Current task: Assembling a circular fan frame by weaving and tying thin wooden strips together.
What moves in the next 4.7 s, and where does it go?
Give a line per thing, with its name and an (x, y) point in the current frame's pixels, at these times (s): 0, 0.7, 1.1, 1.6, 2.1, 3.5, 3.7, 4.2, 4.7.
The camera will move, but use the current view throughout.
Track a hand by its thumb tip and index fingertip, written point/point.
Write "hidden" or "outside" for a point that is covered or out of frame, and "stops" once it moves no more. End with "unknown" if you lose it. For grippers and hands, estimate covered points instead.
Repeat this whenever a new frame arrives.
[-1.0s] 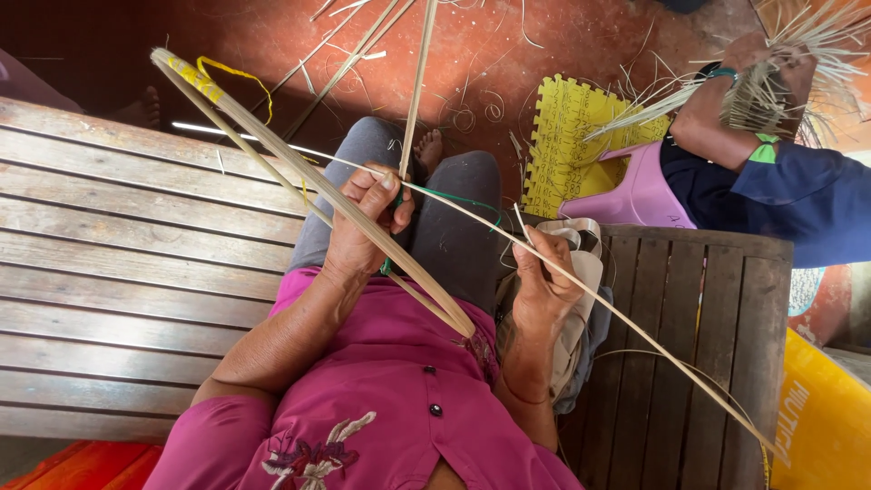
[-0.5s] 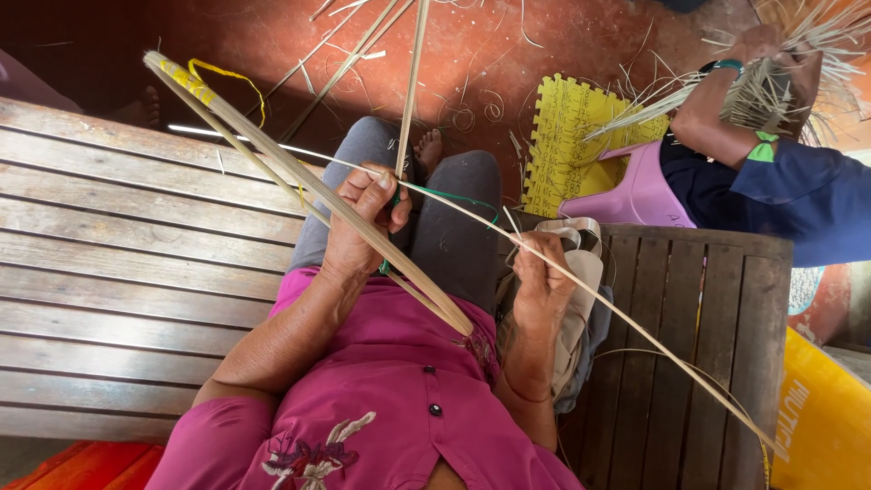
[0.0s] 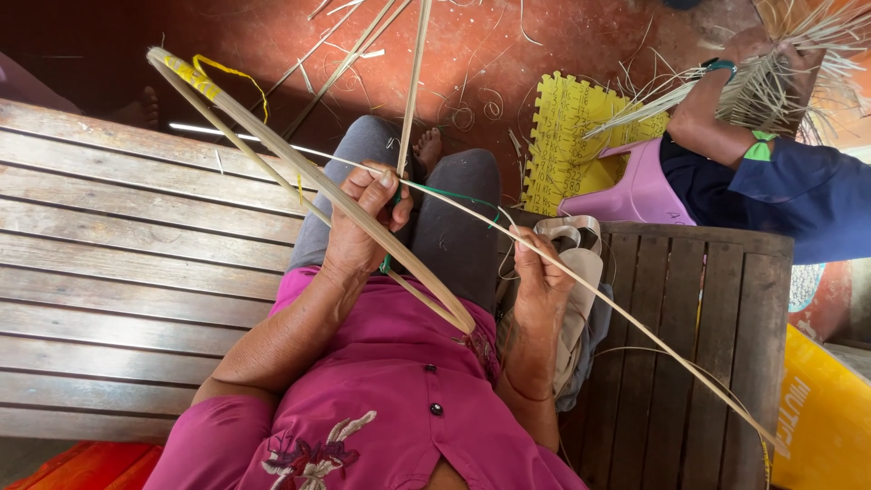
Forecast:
wooden hoop with yellow tie: (312, 192) (325, 197) (336, 233) (345, 243) (352, 228) (396, 208) (395, 193) (421, 201) (414, 167)
long thin wooden strip: (483, 220) (492, 227) (478, 244) (467, 252) (480, 243) (493, 234) (469, 211) (393, 164) (410, 167)
flat wooden handle stick: (414, 84) (429, 80) (473, 78) (531, 93) (509, 84) (525, 69) (525, 65) (621, 93) (553, 152)
green tying string: (456, 197) (455, 201) (443, 212) (437, 222) hidden (444, 270) (445, 269) (436, 188) (440, 147)
left hand: (391, 176)/(395, 178) (398, 179)/(400, 181) (415, 197)/(419, 202) (428, 214)/(431, 219) (430, 205)/(432, 209) (436, 198)/(436, 199) (430, 187)/(431, 191) (431, 186)/(424, 197) (403, 158)/(399, 162)
right hand: (519, 240)/(514, 226) (518, 245)/(521, 246) (443, 227)/(451, 231) (423, 228)/(435, 229) (446, 220)/(472, 188) (445, 208)/(444, 210) (444, 213)/(439, 213) (450, 185)/(461, 194) (489, 125)/(503, 135)

